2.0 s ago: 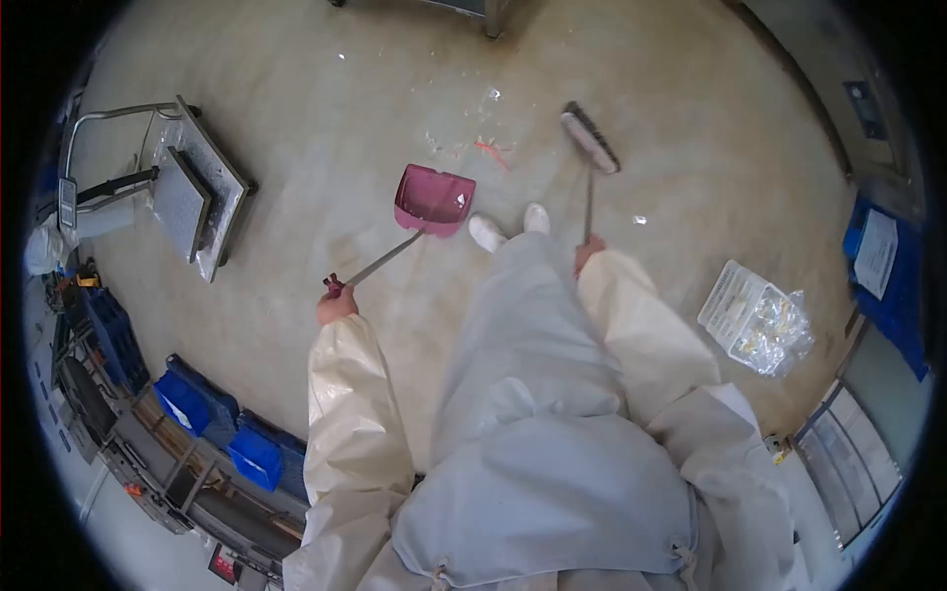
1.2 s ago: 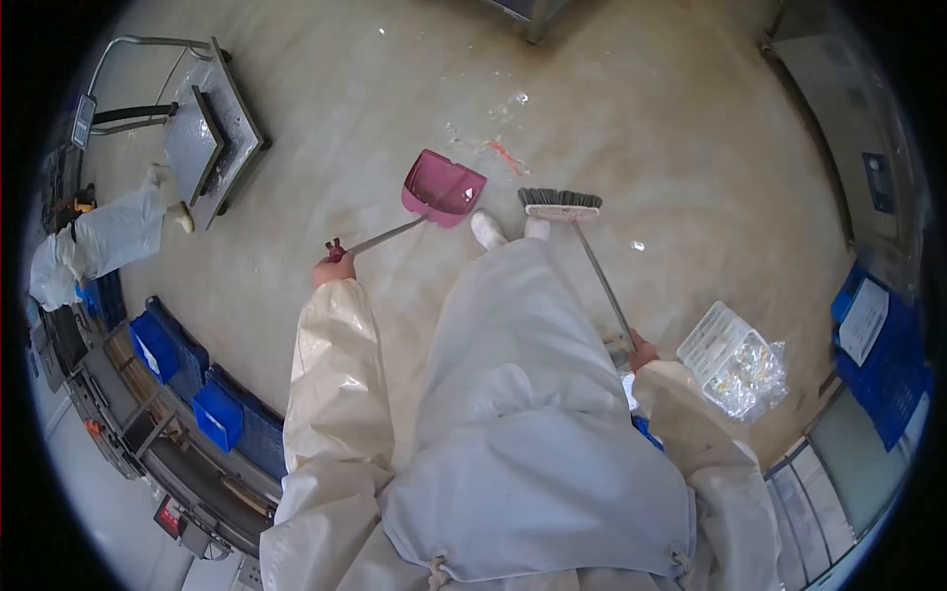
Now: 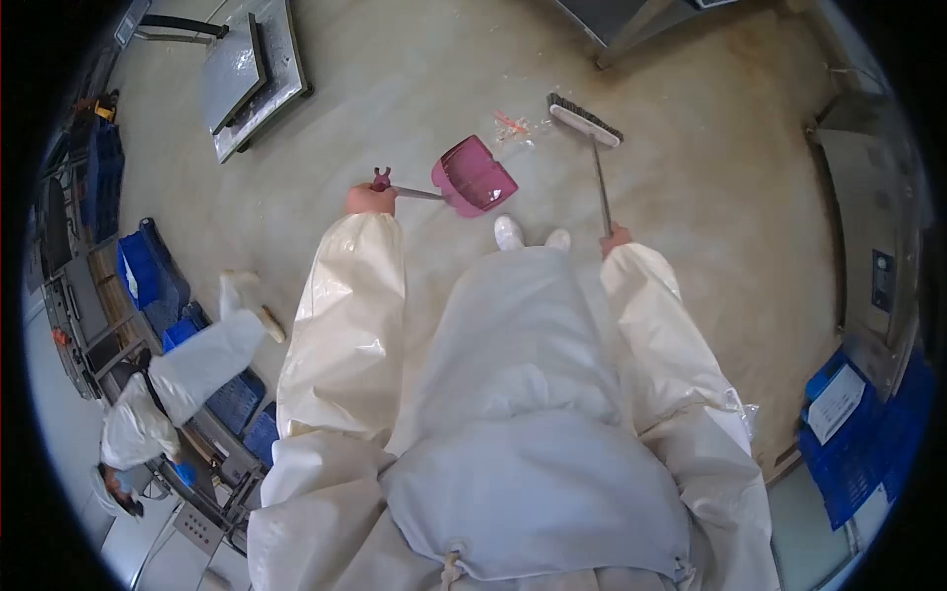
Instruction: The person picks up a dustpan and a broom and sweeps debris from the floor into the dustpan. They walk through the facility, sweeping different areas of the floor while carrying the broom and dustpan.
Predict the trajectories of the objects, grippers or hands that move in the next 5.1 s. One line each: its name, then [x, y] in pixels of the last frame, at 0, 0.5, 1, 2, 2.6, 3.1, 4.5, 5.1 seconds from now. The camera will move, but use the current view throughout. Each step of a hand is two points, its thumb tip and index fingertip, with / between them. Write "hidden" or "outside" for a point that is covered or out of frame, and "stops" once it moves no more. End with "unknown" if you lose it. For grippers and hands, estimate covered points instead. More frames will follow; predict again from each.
pink long-handled dustpan: [472, 177] [462, 167] [468, 180] [464, 183] [465, 183] [465, 188] [458, 183] [447, 179]
broom with grey bristles: [586, 123] [479, 164] [521, 114] [513, 145] [548, 107] [466, 121] [461, 101] outside
left hand: [395, 191]/[381, 193] [386, 195]/[377, 196] [383, 198]/[376, 202] [386, 193]/[378, 197] [383, 194]/[374, 197] [377, 197]/[367, 200] [367, 205]/[357, 211] [345, 213]/[336, 219]
right hand: [605, 242]/[610, 225] [598, 291]/[594, 264] [576, 219]/[577, 200] [586, 245]/[583, 227] [618, 216]/[616, 194] [607, 213]/[598, 190] [570, 171]/[559, 151] [634, 61]/[634, 47]

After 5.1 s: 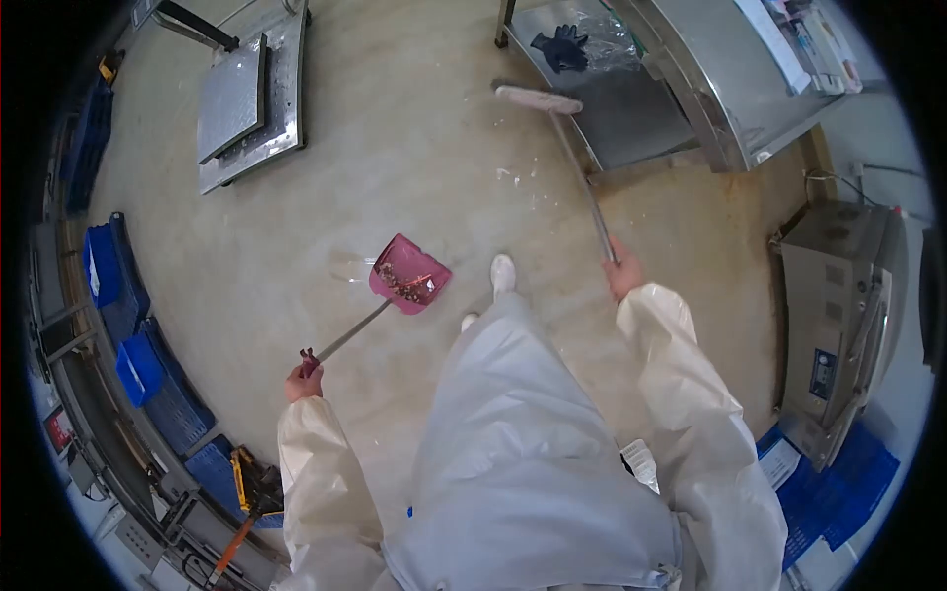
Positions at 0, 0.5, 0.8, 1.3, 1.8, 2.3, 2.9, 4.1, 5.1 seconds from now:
broom with grey bristles: [539, 99] [528, 141] [538, 217] [512, 146] [557, 263] [534, 191] [628, 233] [678, 287] [645, 280]
left hand: [317, 369]/[309, 368] [325, 362]/[301, 347] [370, 369]/[352, 346] [395, 362]/[386, 342] [416, 398]/[410, 386] [404, 418]/[401, 412] [518, 451]/[520, 451] [718, 456]/[715, 456] [744, 432]/[739, 430]
right hand: [604, 264]/[610, 241] [611, 295]/[615, 270] [594, 355]/[598, 334] [594, 268]/[594, 248] [609, 394]/[612, 375] [600, 329]/[607, 312] [720, 341]/[720, 326] [766, 298]/[763, 294] [747, 281]/[742, 272]

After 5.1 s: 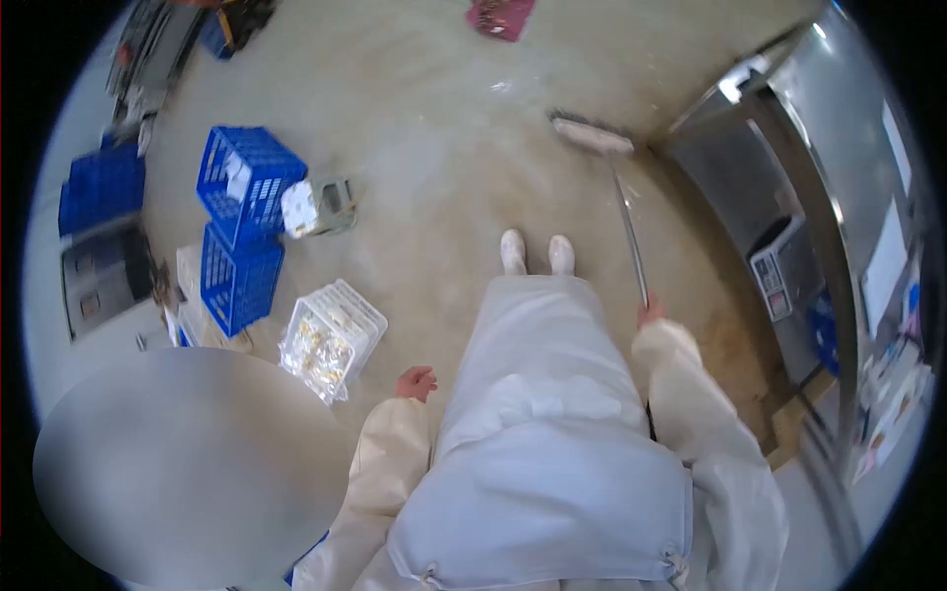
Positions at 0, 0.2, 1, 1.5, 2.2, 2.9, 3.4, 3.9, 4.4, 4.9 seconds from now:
broom with grey bristles: [592, 134] [593, 196] [300, 216] [339, 184] [279, 167] [405, 77] [293, 194] [325, 182] [409, 81] [475, 55]
left hand: [430, 376]/[431, 371] [443, 382]/[443, 379] [390, 355]/[393, 352] [362, 348]/[366, 346] [358, 340]/[364, 341] [348, 309]/[353, 308] [352, 336]/[358, 337] [347, 334]/[352, 335] [337, 308]/[341, 309] [330, 227]/[333, 228]
right hand: [639, 302]/[645, 293] [636, 331]/[640, 322] [381, 243]/[392, 238] [406, 189]/[410, 191] [327, 170]/[330, 168] [473, 93]/[477, 98] [358, 197]/[366, 196] [386, 179]/[390, 180] [477, 99]/[477, 103] [506, 153]/[518, 150]

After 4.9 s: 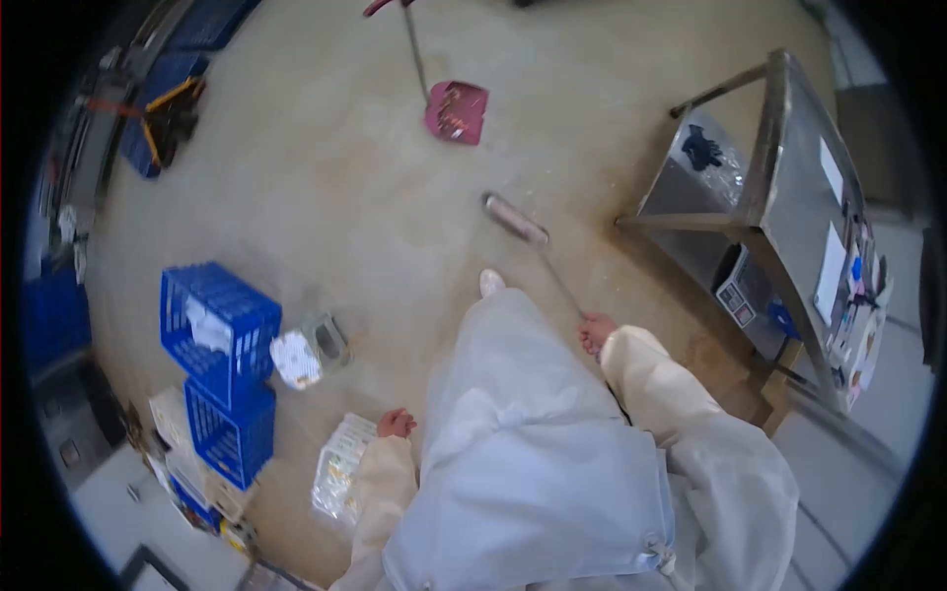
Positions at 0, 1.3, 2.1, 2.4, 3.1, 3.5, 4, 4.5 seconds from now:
broom with grey bristles: [516, 220] [619, 109] [635, 90] [659, 105] [668, 67] [617, 104] [661, 98] [615, 103]
left hand: [405, 413]/[405, 411] [403, 199]/[402, 201] [490, 189]/[485, 194] [493, 192]/[487, 197] [494, 195]/[489, 200] [490, 210]/[484, 216] [489, 203]/[484, 206] [483, 213]/[477, 219]
right hand: [579, 327]/[578, 315] [637, 206]/[640, 200] [680, 189]/[679, 183] [657, 177]/[662, 173] [678, 131]/[679, 125] [658, 197]/[655, 179] [667, 184]/[672, 173] [665, 203]/[665, 194]

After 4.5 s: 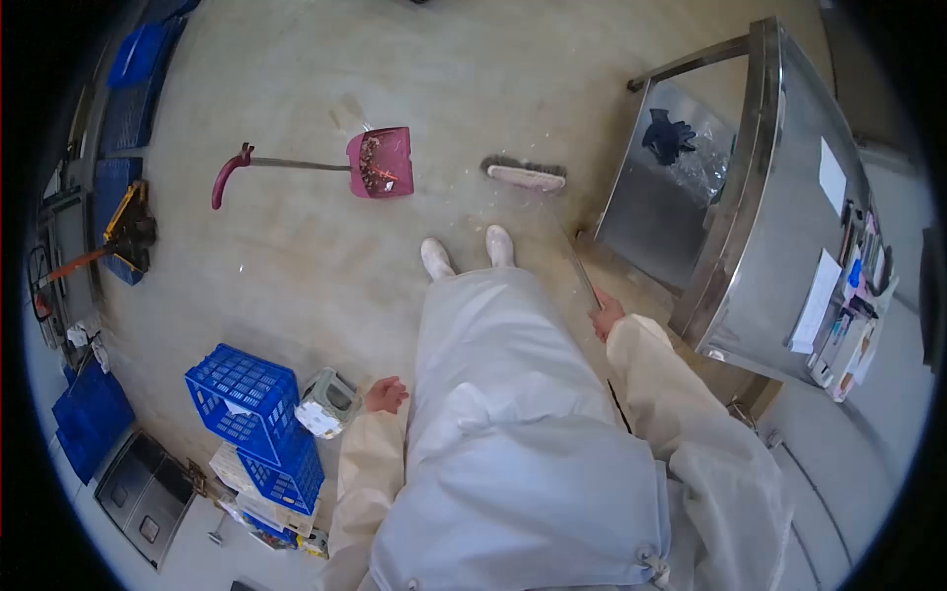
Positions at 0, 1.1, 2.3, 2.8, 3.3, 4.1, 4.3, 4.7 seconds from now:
broom with grey bristles: [525, 174] [547, 166] [564, 85] [490, 170] [555, 157] [511, 195] [486, 210] [527, 220]
left hand: [398, 383]/[397, 380] [399, 395]/[398, 392] [400, 397]/[400, 395] [403, 377]/[403, 375] [403, 386]/[403, 383] [367, 377]/[369, 373] [350, 364]/[352, 361] [334, 365]/[335, 361]
right hand: [588, 311]/[593, 287] [572, 266]/[578, 268] [594, 185]/[599, 170] [588, 307]/[586, 279] [571, 268]/[578, 245] [540, 313]/[544, 287] [536, 346]/[542, 319] [510, 330]/[513, 307]

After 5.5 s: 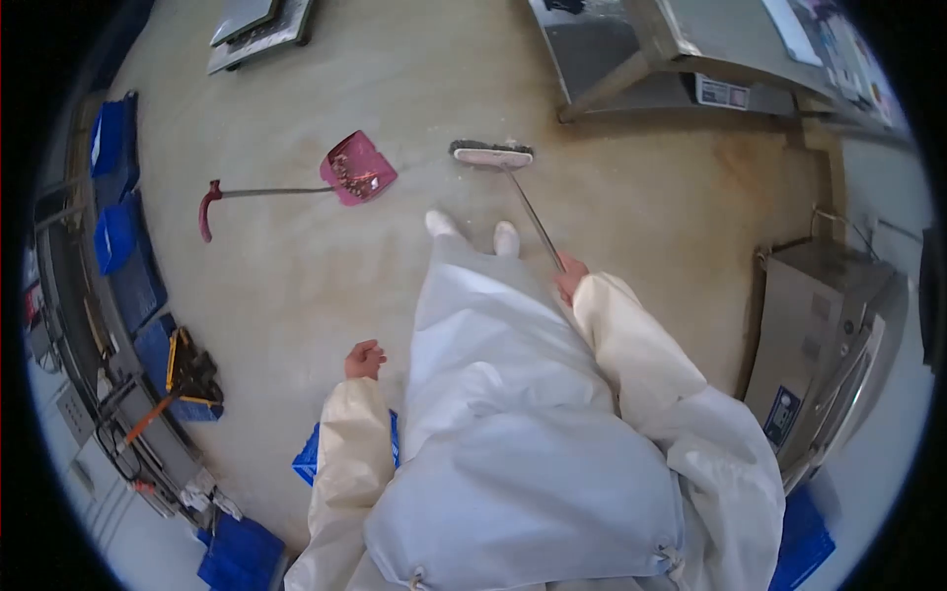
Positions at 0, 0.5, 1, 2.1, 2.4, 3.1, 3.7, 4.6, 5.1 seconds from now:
pink long-handled dustpan: [357, 168] [357, 168] [357, 168] [357, 168] [357, 168] [357, 168] [357, 168] [357, 168] [320, 147]
broom with grey bristles: [491, 155] [652, 210] [611, 190] [614, 183] [578, 168] [603, 183] [642, 175] [465, 109] [450, 80]
left hand: [376, 348]/[376, 344] [331, 324]/[331, 320] [362, 342]/[362, 337] [393, 344]/[393, 340] [392, 334]/[393, 330] [396, 352]/[396, 347] [386, 358]/[387, 354] [240, 236]/[224, 216] [230, 202]/[212, 185]
right hand: [555, 274]/[556, 254] [619, 290]/[620, 290] [599, 303]/[606, 290] [604, 289]/[611, 271] [606, 305]/[615, 282] [592, 290]/[598, 273] [626, 267]/[630, 258] [522, 230]/[533, 208] [517, 171]/[519, 150]

